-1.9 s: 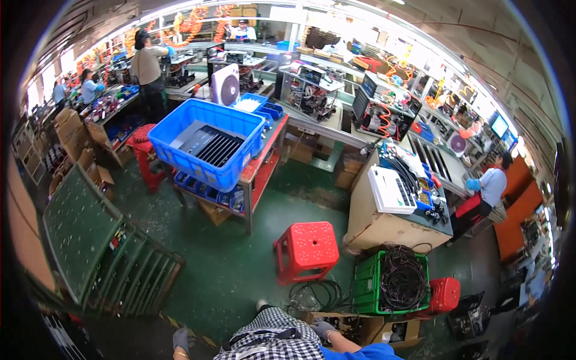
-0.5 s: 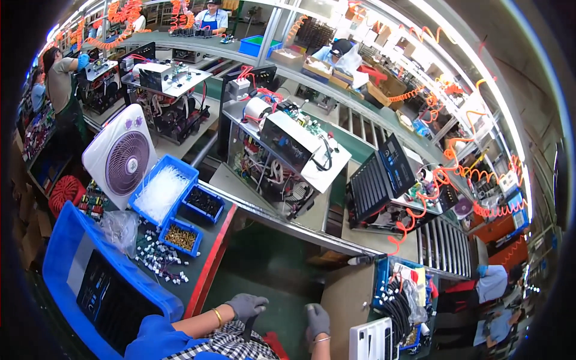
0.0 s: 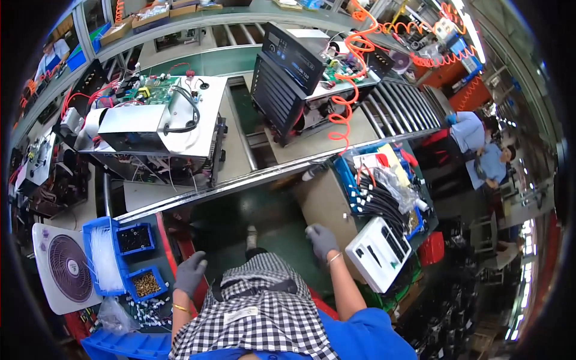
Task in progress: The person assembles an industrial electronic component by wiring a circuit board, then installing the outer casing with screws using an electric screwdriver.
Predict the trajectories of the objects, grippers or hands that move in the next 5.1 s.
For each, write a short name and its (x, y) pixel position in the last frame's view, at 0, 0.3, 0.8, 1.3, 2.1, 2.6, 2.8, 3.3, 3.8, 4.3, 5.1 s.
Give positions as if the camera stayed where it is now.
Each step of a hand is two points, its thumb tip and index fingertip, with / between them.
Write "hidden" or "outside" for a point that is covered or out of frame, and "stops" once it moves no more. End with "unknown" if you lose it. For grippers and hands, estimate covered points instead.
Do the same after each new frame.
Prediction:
machine with black front panel fitted: (306, 81) (306, 81) (303, 84) (266, 74) outside stops
white cable tie: hidden hidden hidden (98, 267) (73, 151) (115, 85) (113, 70) (105, 86) (108, 82) (107, 80) hidden
left hand: (205, 262)/(202, 254) (210, 228)/(205, 221) (109, 244)/(102, 250) (97, 267)/(98, 271) (58, 159)/(66, 150) (86, 125)/(84, 119) (83, 112)/(81, 106) (97, 111)/(94, 105) (105, 100)/(102, 88) (94, 94)/(93, 90) (108, 105)/(113, 112)
right hand: (309, 229)/(310, 230) (305, 191)/(303, 193) (304, 104)/(298, 110) (240, 72)/(241, 81) (91, 133)/(98, 148) (129, 75)/(134, 75) (124, 60)/(125, 58) (117, 72)/(117, 75) (114, 74)/(112, 77) (108, 61)/(109, 64) (105, 102)/(110, 108)

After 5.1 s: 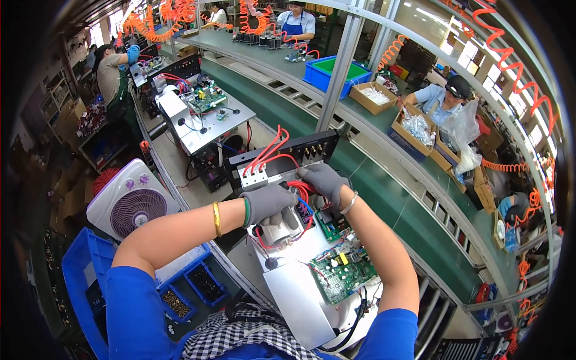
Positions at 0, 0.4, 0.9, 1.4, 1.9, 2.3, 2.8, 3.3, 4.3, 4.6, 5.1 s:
left hand: (297, 200)/(295, 208) (299, 194)/(299, 200) (288, 196)/(300, 188) (292, 194)/(300, 192) (289, 190)/(292, 187) (289, 188)/(296, 184) (307, 192)/(309, 183) (300, 190)/(301, 155) (260, 215)/(256, 207) (279, 198)/(277, 192) (286, 191)/(286, 191)
right hand: (298, 171)/(297, 178) (297, 172)/(297, 177) (301, 169)/(305, 174) (306, 161)/(309, 167) (302, 165)/(304, 177) (302, 167)/(305, 175) (308, 180)/(306, 176) (313, 179)/(306, 176) (295, 187)/(294, 184) (294, 191)/(291, 187) (297, 206)/(293, 202)

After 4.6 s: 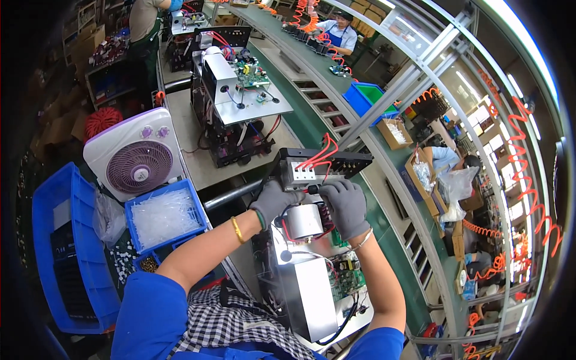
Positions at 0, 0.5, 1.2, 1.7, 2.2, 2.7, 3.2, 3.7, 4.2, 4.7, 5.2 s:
open machine chassis with circuit boards: (315, 249) (315, 249) (315, 249) (321, 252) (323, 259) (328, 265) (352, 282) (352, 288) (334, 262) (336, 257) (337, 282)
left hand: (303, 196)/(300, 190) (312, 192)/(309, 191) (312, 192)/(308, 189) (292, 198)/(294, 190) (274, 143)/(267, 138) (268, 162)/(265, 139) (329, 172)/(330, 169) (329, 198)/(328, 203) (245, 281)/(252, 283) (257, 294)/(260, 288) (258, 303)/(261, 294)
right hand: (323, 195)/(323, 191) (323, 209)/(322, 205) (325, 190)/(322, 193) (406, 238)/(399, 235) (367, 318)/(356, 314) (373, 316)/(363, 308) (379, 348)/(371, 335) outside/(345, 349) (316, 334)/(316, 329) (320, 327)/(317, 322) (305, 346)/(304, 339)

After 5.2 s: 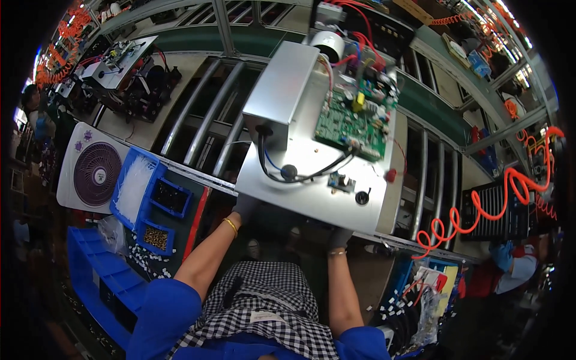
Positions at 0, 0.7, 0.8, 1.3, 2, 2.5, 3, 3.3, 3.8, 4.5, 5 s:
open machine chassis with circuit boards: (324, 121) (352, 155) (362, 161) (357, 144) (349, 143) stops
left hand: (266, 197)/(264, 187) (267, 205)/(270, 203) (265, 172)/(266, 173) (324, 74)/(325, 85) (372, 131)/(374, 127) (382, 155)/(380, 154) (341, 136)/(337, 133) (333, 137)/(327, 131) (337, 138)/(328, 130) (332, 147)/(325, 143) (347, 121)/(356, 119)
right hand: (350, 216)/(346, 209) (372, 286)/(370, 277) (371, 271)/(370, 262) (378, 271)/(383, 264) (437, 266)/(427, 261) (428, 260)/(417, 257) (419, 263)/(408, 261) (417, 263)/(407, 259) (417, 255)/(407, 253) (426, 245)/(416, 245) (389, 168)/(389, 165)

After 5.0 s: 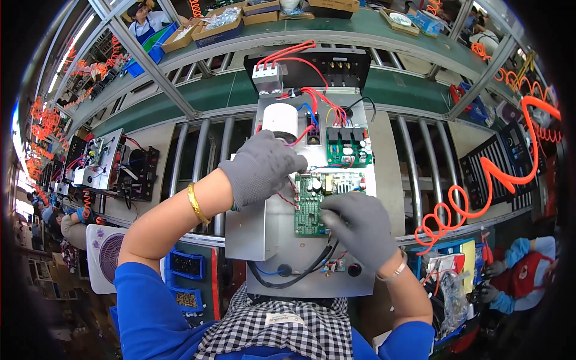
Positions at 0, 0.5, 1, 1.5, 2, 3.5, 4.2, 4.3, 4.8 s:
left hand: (285, 179)/(293, 173) (230, 134)/(235, 122) (244, 194)/(252, 190) (244, 221)/(251, 216) (252, 226)/(259, 222) (238, 254)/(242, 248) (242, 305)/(244, 296) (234, 310)/(234, 301) (160, 354)/(158, 351)
right hand: (330, 214)/(333, 208) (289, 186)/(298, 191) (312, 175)/(322, 187) (326, 171)/(334, 186) (328, 167)/(343, 186) (325, 181)/(327, 166) (327, 182)/(321, 173) (333, 175)/(323, 163) (289, 258)/(291, 240)

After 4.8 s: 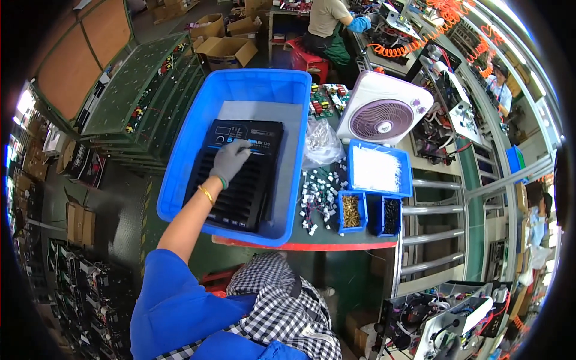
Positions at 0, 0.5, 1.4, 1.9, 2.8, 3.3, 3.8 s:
black louvered front panel: (234, 175) (236, 174) (221, 162) (174, 157) (411, 159) (430, 297) (372, 335)
left hand: (251, 152)/(253, 145) (264, 127)/(257, 125) (228, 129)/(223, 116) (130, 108)/(125, 98) unknown
right hand: (452, 342)/(457, 338) (392, 355)/(395, 350) (372, 309)/(372, 305) (345, 266)/(345, 259) (372, 264)/(387, 233) (373, 332)/(372, 322) outside

